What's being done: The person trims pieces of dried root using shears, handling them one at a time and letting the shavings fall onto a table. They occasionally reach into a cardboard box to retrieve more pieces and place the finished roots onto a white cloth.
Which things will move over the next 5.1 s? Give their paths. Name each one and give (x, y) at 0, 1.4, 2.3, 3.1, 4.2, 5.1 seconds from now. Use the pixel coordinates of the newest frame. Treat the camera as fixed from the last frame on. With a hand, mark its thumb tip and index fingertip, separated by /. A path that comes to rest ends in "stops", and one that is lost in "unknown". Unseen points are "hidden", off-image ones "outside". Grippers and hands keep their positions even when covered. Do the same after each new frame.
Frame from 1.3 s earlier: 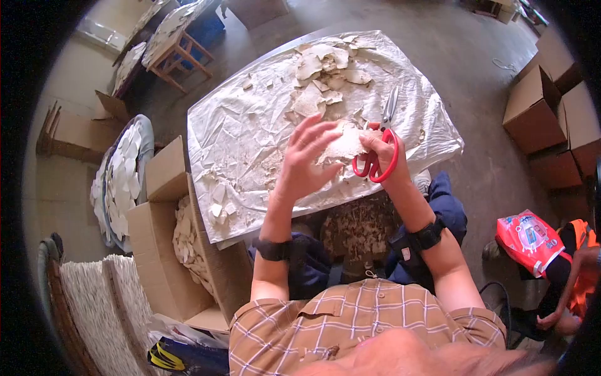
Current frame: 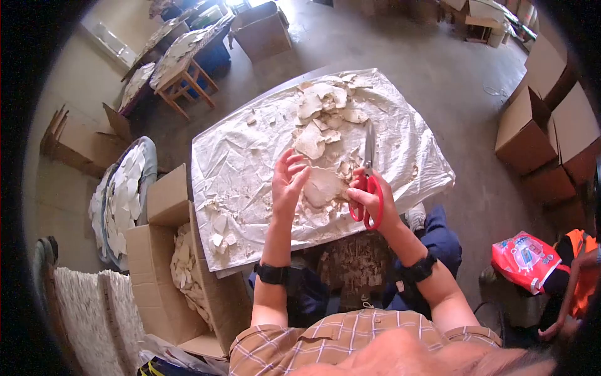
red-handled shears: (368, 180) (359, 189) (340, 204) (338, 201) (341, 203) (343, 205)
dried root slice with a dark bark tip: (323, 186) (313, 167) (300, 169) (303, 172) (303, 180) (302, 189)
left hand: (307, 168)/(295, 151) (313, 169)/(312, 163) (301, 169)/(299, 162) (302, 173)/(302, 167) (305, 178)/(303, 172) (307, 194)/(307, 183)
right hand: (351, 190)/(354, 174) (342, 188)/(352, 183) (329, 211)/(341, 198) (326, 208)/(340, 198) (328, 210)/(342, 194) (331, 213)/(345, 194)

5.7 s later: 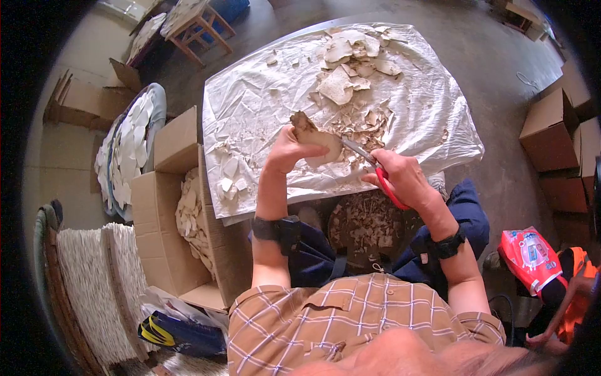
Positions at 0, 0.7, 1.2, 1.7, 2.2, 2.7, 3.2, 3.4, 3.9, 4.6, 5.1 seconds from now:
red-handled shears: (375, 166) (382, 142) (370, 130) (371, 134) (392, 117) (382, 143) (378, 148) (379, 151) (374, 153) (376, 154) (385, 145)
dried root slice with a dark bark tip: (318, 143) (337, 150) (344, 155) (346, 157) (353, 125) (332, 114) (334, 115) (336, 117) (328, 121) (329, 135) (289, 135)
left hand: (324, 152)/(321, 137) (340, 161)/(343, 143) (349, 168)/(354, 145) (355, 170)/(357, 147) (348, 129)/(356, 125) (334, 108)/(337, 109) (339, 111)/(339, 110) (340, 115)/(340, 112) (334, 118)/(336, 115) (340, 135)/(341, 131) (288, 127)/(291, 123)
right hand: (366, 177)/(378, 160) (365, 153)/(374, 135) (358, 151)/(359, 134) (360, 154)/(362, 136) (370, 125)/(379, 112) (366, 147)/(380, 139) (366, 155)/(379, 145) (367, 159)/(381, 151) (363, 159)/(378, 153) (364, 161)/(376, 152) (367, 139)/(381, 139)

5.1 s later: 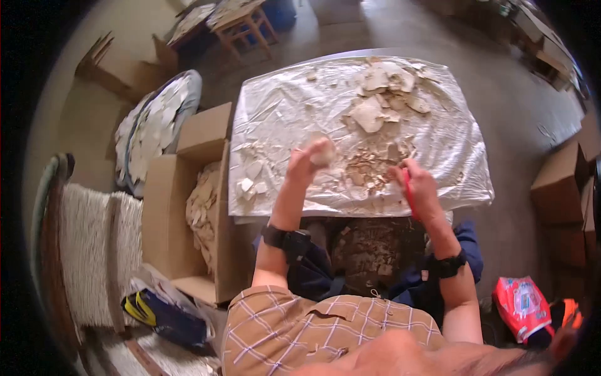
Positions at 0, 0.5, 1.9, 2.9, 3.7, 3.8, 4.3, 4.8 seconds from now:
red-handled shears: (406, 177) (445, 160) (451, 165) (426, 155) (402, 177) (402, 178) (403, 182) (401, 184)
large pale dried root slice: (367, 114) (367, 114) (373, 106) (387, 160) (376, 152) (376, 153) (374, 159) (372, 164)
left hand: (321, 143)/(324, 140) (339, 139)/(337, 132) (373, 120)/(367, 112) (380, 145)/(382, 140) (371, 140)/(371, 130) (371, 141)/(371, 131) (371, 147)/(371, 136) (371, 155)/(371, 143)
right hand: (391, 168)/(402, 171) (438, 151)/(432, 159) (443, 161)/(441, 168) (408, 159)/(414, 151) (389, 187)/(406, 171) (390, 185)/(408, 175) stops

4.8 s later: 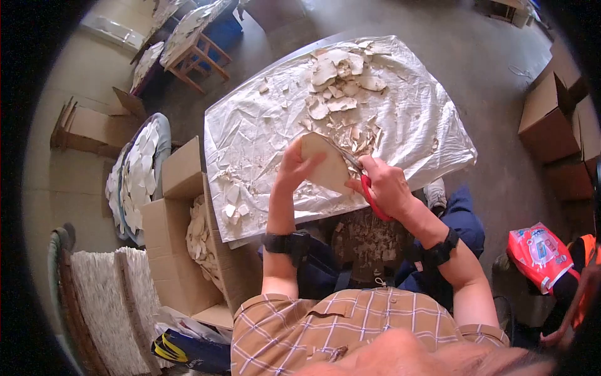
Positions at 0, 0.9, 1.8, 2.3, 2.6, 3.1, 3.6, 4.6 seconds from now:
red-handled shears: (362, 174) (358, 177) (362, 160) (396, 148) (407, 139) (412, 143) (411, 144) (417, 143)
large pale dried root slice: (326, 163) (315, 172) (298, 142) (194, 213) hidden hidden hidden hidden
left hand: (324, 154)/(322, 141) (316, 164)/(316, 151) (291, 138)/(290, 132) (202, 188)/(207, 188) (297, 156)/(297, 145) (211, 334)/(284, 290) outside/(239, 365) (345, 171)/(342, 173)
right hand: (348, 183)/(365, 167) (346, 185)/(362, 175) (347, 161)/(362, 160) (388, 140)/(386, 153) (403, 124)/(391, 136) (407, 134)/(395, 143) (402, 135)/(398, 150) (413, 131)/(402, 140)

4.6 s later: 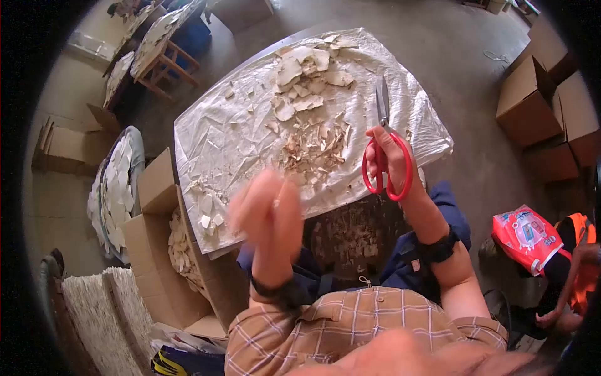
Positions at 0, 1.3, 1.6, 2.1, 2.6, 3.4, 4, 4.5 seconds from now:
red-handled shears: (385, 140) (390, 134) (365, 135) (379, 134) (377, 137) (384, 137) (386, 144) (391, 135)
heap of brown root shavings: (316, 148) (313, 146) (299, 164) (305, 171) (311, 169) (314, 187) (346, 236) (346, 238)
left hand: (300, 183)/(298, 184) (354, 135)/(349, 116) (328, 170)/(330, 154) (311, 148)/(298, 127) (318, 170)/(315, 147) (333, 176)/(337, 159) (342, 215)/(351, 199) (305, 105)/(303, 99)
right hand: (379, 128)/(368, 138) (383, 124)/(374, 133) (357, 126)/(349, 135) (370, 123)/(366, 133) (366, 128)/(362, 134) (373, 128)/(369, 134) (374, 134)/(370, 139) (380, 128)/(377, 132)

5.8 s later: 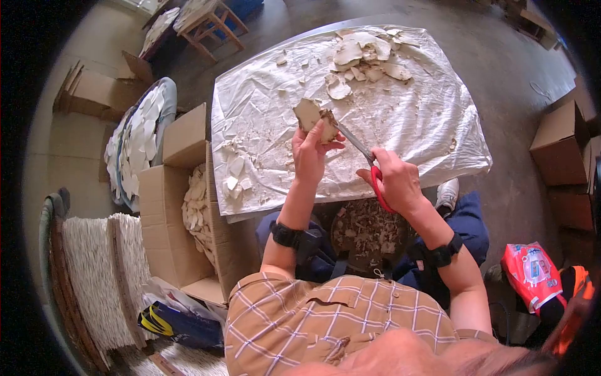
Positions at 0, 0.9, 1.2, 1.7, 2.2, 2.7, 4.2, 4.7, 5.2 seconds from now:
small dried root slice with a brown edge: (316, 120) (329, 123) (322, 125) (322, 123) (322, 122) (333, 127) (335, 131) stops
right hand: (361, 173)/(375, 153) (361, 177)/(375, 163) (362, 174)/(374, 165) (360, 174)/(374, 166) (361, 178)/(375, 168) (364, 177)/(377, 168) (363, 181)/(376, 173) (362, 177)/(376, 167) (360, 178)/(371, 164)

